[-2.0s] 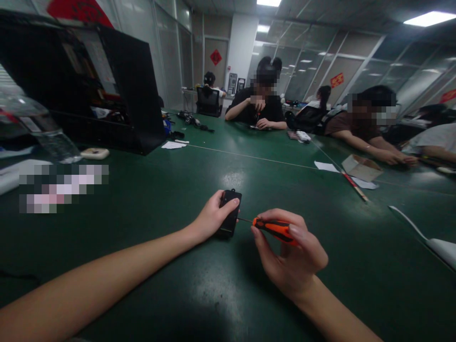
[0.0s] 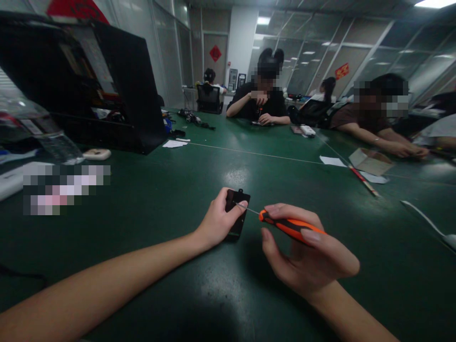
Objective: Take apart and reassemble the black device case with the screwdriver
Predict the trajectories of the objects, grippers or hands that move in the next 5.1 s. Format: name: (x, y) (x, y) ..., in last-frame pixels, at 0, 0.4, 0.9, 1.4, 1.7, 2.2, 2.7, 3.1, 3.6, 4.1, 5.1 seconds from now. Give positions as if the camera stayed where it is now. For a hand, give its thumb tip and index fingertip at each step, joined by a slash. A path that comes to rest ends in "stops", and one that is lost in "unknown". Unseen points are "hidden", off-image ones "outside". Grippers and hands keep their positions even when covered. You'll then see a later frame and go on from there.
black device case with green circuit board: (236, 214) (234, 212) (222, 188) (224, 191) (226, 191) (226, 191) (238, 216) (242, 218) (237, 199) (217, 187) (218, 188)
orange and black screwdriver: (284, 224) (277, 226) (245, 218) (247, 222) (246, 220) (252, 222) (270, 213) (272, 208) (261, 232) (246, 208) (247, 209)
left hand: (247, 202)/(241, 200) (244, 198)/(237, 198) (230, 193)/(224, 182) (233, 197)/(227, 185) (234, 198)/(228, 188) (235, 199)/(227, 191) (249, 228)/(250, 200) (245, 213)/(244, 191) (247, 208)/(247, 192) (225, 181)/(227, 186) (231, 185)/(229, 188)
right hand: (269, 229)/(299, 232) (269, 234)/(274, 234) (246, 214)/(241, 229) (243, 217)/(242, 228) (244, 219)/(242, 226) (243, 221)/(243, 223) (251, 217)/(252, 201) (256, 209)/(256, 208) (255, 205)/(247, 220) (258, 219)/(246, 204) (259, 220)/(248, 206)

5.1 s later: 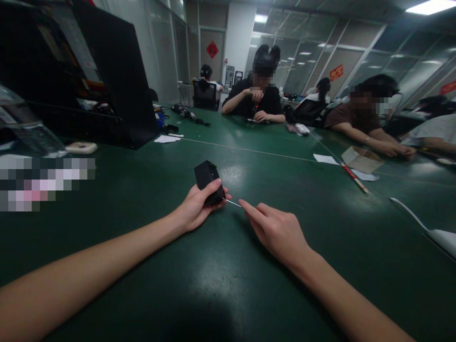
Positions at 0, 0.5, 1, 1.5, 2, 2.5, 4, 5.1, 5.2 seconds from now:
black device case with green circuit board: (209, 183) (208, 184) (209, 184) (209, 184) (213, 186) (206, 187) (218, 196) (214, 210) (217, 211)
black case cover plate: hidden hidden hidden hidden hidden hidden (224, 193) (221, 207) (223, 208)
orange and black screwdriver: (239, 205) (237, 213) (239, 210) (252, 236) (237, 221) (242, 225) hidden (234, 205) (235, 204)
left hand: (222, 180)/(221, 184) (224, 183)/(221, 185) (227, 185)/(224, 188) (226, 184)/(223, 188) (224, 183)/(224, 188) (212, 179)/(216, 184) (224, 194)/(226, 189) (209, 196)/(221, 184) (211, 199)/(223, 185)
right hand: (251, 216)/(240, 202) (243, 220)/(232, 212) (251, 221)/(238, 208) (238, 222)/(226, 223) (234, 225)/(223, 220) (232, 225)/(224, 227) (242, 217)/(237, 212) (251, 219)/(237, 199) (251, 218)/(237, 198)

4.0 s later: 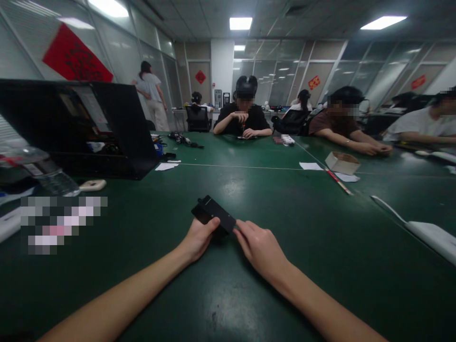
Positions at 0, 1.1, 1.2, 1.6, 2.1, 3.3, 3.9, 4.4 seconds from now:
black device case with green circuit board: (212, 217) (211, 229) (213, 230) (215, 231) (217, 232) (219, 234) (218, 224) (224, 229)
black case cover plate: (217, 214) (216, 226) (218, 227) (220, 228) (222, 229) (225, 231) (224, 220) (229, 226)
orange and black screwdriver: hidden (228, 223) (229, 221) (231, 218) (230, 221) hidden (236, 218) (241, 237)
left hand: (217, 215)/(220, 209) (205, 218)/(215, 205) (207, 220)/(216, 206) (210, 219)/(217, 206) (211, 220)/(219, 207) (214, 221)/(222, 209) (218, 211)/(218, 202) (225, 220)/(226, 207)
right hand: (235, 233)/(232, 228) (244, 233)/(230, 217) (244, 232)/(230, 216) (244, 230)/(231, 214) (242, 232)/(230, 216) (231, 228)/(223, 222) (243, 225)/(236, 218) (228, 237)/(229, 222)

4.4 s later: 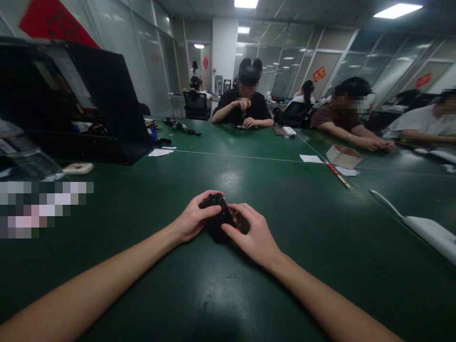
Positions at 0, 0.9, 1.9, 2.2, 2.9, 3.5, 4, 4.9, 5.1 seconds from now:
black case cover plate: (225, 215) (241, 203) (235, 219) (236, 221) (253, 207) (241, 208) (228, 221) (223, 221) (224, 222)
orange and black screwdriver: (238, 226) (242, 232) (240, 201) (272, 223) stops
left hand: (222, 208)/(223, 195) (212, 202)/(212, 184) (219, 211)/(220, 187) (224, 216)/(222, 192) (222, 207)/(222, 200) (222, 205)/(218, 192) (225, 211)/(216, 190) (222, 209)/(215, 194) (224, 211)/(218, 195)
right hand: (223, 226)/(225, 210) (247, 200)/(238, 205) (221, 225)/(226, 230) (221, 227)/(226, 230) (244, 207)/(244, 205) (243, 204)/(234, 195) (229, 218)/(229, 214) (226, 216)/(228, 221) (228, 216)/(232, 219)

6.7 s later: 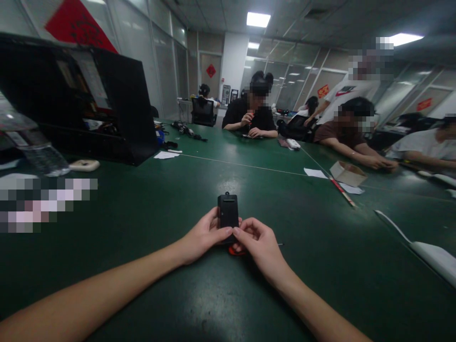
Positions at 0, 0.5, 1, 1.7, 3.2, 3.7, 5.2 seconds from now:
black device case with green circuit board: (228, 219) (229, 223) (216, 233) (229, 221) (220, 210) (213, 198) (221, 204)
black case cover plate: (229, 218) (230, 222) (217, 231) (230, 219) hidden hidden hidden
orange and black screwdriver: (238, 250) (238, 250) (243, 248) (272, 223) (273, 231) (249, 233) (248, 232)
left hand: (234, 230)/(236, 213) (237, 243)/(235, 215) (219, 208)/(221, 206) (231, 211)/(227, 197) (228, 208)/(216, 196) (226, 207)/(215, 190) (229, 213)/(220, 189)
right hand: (234, 227)/(241, 233) (233, 233)/(240, 243) (227, 260)/(229, 235) (270, 227)/(271, 214) (275, 233)/(271, 232) (249, 232)/(243, 237) (247, 234)/(247, 241)

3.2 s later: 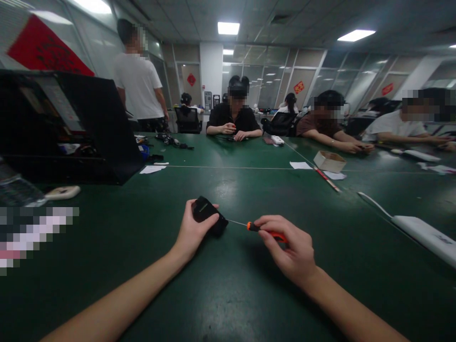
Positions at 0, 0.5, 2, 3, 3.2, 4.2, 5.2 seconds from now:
black device case with green circuit board: (210, 217) (202, 205) (211, 211) (209, 207) (211, 208) (216, 211) (219, 213)
orange and black screwdriver: (261, 230) (241, 234) (241, 234) (243, 229) (238, 234) (241, 241) (253, 259)
left hand: (218, 213)/(206, 203) (216, 213)/(203, 197) (220, 218)/(208, 195) (217, 212)/(208, 195) (218, 214)/(210, 196) (221, 218)/(214, 199) (220, 221)/(216, 200)
right hand: (263, 231)/(260, 231) (241, 234)/(237, 240) (240, 236)/(242, 243) (244, 231)/(238, 230) (239, 236)/(233, 235) (236, 237)/(234, 248) (240, 234)/(237, 255)

